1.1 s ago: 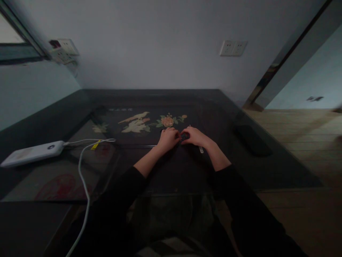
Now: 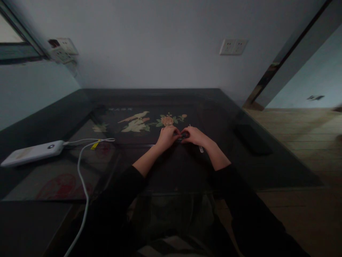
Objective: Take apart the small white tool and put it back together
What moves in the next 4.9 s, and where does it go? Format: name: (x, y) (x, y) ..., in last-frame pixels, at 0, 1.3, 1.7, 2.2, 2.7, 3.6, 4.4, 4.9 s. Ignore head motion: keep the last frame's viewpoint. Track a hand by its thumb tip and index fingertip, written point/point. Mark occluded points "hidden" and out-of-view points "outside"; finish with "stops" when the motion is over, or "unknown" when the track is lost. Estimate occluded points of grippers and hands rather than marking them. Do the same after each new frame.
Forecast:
razor with black head and grey handle: hidden (163, 140) (163, 140) (163, 140) (163, 140) (178, 122) (179, 127) (181, 129)
small razor blade cartridge: hidden (180, 123) (181, 120) (181, 122) (157, 116) (162, 121) (173, 123) (173, 125)
left hand: (180, 136)/(179, 135) (178, 122)/(179, 124) (177, 120)/(183, 125) (178, 121)/(181, 123) (158, 111)/(157, 115) (164, 120)/(160, 122) (172, 128)/(168, 128) (175, 131)/(169, 130)
right hand: (181, 142)/(181, 136) (182, 124)/(182, 124) (183, 121)/(183, 121) (181, 123)/(182, 122) (176, 126)/(175, 130) (176, 124)/(179, 129) (182, 129)/(179, 129) (181, 130)/(178, 130)

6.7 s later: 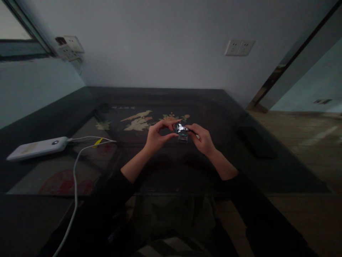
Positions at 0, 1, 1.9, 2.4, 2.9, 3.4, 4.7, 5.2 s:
razor with black head and grey handle: (189, 131) (187, 131) (187, 130) (187, 130) (186, 130) (186, 129) (195, 133) (191, 133)
left hand: (180, 136)/(171, 132) (180, 134)/(170, 129) (178, 134)/(172, 130) (179, 132)/(169, 130) (178, 133)/(168, 131) (177, 130)/(169, 126) (182, 143)/(184, 134) (179, 144)/(181, 136)
right hand: (187, 132)/(181, 129) (185, 132)/(180, 128) (186, 132)/(181, 129) (184, 132)/(180, 129) (185, 132)/(180, 129) (183, 132)/(181, 129) (196, 136)/(195, 133) (190, 137)/(190, 133)

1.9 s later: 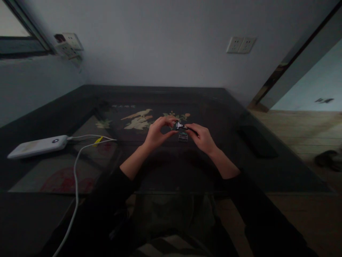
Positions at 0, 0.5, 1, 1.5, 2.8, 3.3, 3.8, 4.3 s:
razor with black head and grey handle: (188, 129) (188, 129) (187, 129) (187, 128) (196, 132) (191, 132) stops
slim white tool: hidden hidden hidden hidden (198, 141) (193, 141) (192, 140) (190, 139)
left hand: (179, 132)/(173, 129) (179, 131)/(169, 128) (178, 132)/(169, 130) (178, 129)/(170, 125) (183, 142)/(184, 133) (179, 143)/(181, 135) stops
right hand: (186, 130)/(181, 127) (184, 131)/(180, 128) (185, 131)/(181, 127) (184, 131)/(181, 128) (196, 135)/(196, 132) (191, 135)/(191, 132) stops

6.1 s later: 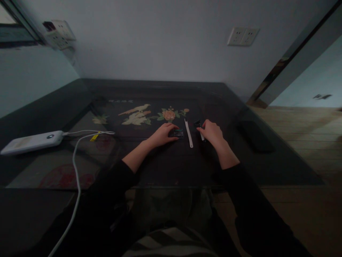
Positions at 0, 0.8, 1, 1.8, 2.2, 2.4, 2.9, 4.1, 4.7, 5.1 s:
left hand: (177, 139)/(179, 131) (173, 129)/(175, 129) (174, 130)/(176, 129) (175, 133)/(178, 131) (176, 133)/(178, 132) (176, 133)/(177, 133) (176, 129)/(178, 126) (179, 126)/(182, 119) (175, 123)/(178, 121) (175, 128)/(178, 126)
right hand: (198, 128)/(203, 127) (196, 122)/(196, 120) (183, 129)/(182, 128) (181, 132)/(179, 131) (181, 132)/(180, 131) (180, 132)/(180, 132) (181, 127)/(180, 129) (182, 122)/(182, 124) (184, 121)/(186, 124) (180, 131)/(181, 133)

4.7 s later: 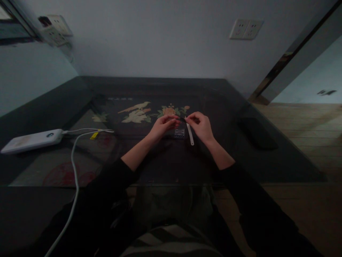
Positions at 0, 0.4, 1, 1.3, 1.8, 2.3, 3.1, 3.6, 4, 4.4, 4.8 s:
left hand: (176, 120)/(178, 118) (175, 125)/(178, 124) (178, 139)/(181, 129) (178, 138)/(181, 129) (179, 138)/(181, 129) (175, 130)/(179, 128) (176, 131)/(179, 129) (175, 132)/(179, 128) (175, 132)/(179, 128) (173, 127)/(177, 125) (173, 126)/(177, 125)
right hand: (184, 118)/(186, 122) (180, 128)/(182, 130) (179, 130)/(181, 132) (179, 131)/(180, 132) (179, 130)/(179, 131) (179, 131)/(179, 131) (177, 131)/(179, 132) (178, 131)/(180, 132) (180, 128)/(181, 127) (176, 138)/(178, 129) (175, 136)/(177, 129)

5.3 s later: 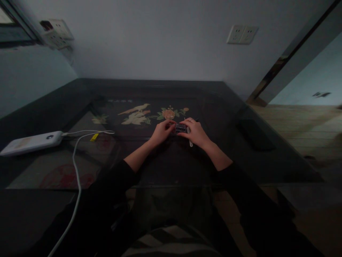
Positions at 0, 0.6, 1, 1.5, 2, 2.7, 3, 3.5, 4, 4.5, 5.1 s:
clear plastic blade case: (181, 128) (180, 128) (180, 128) (181, 125) (213, 126) (212, 129) stops
right hand: (177, 134)/(178, 125) (177, 135)/(176, 123) (179, 133)/(176, 122) (180, 131)/(178, 120) (211, 132)/(209, 124) (211, 135)/(209, 126) (211, 135)/(208, 126) (210, 134)/(208, 125) (205, 130)/(206, 125) (206, 129)/(206, 126) (199, 133)/(199, 131)

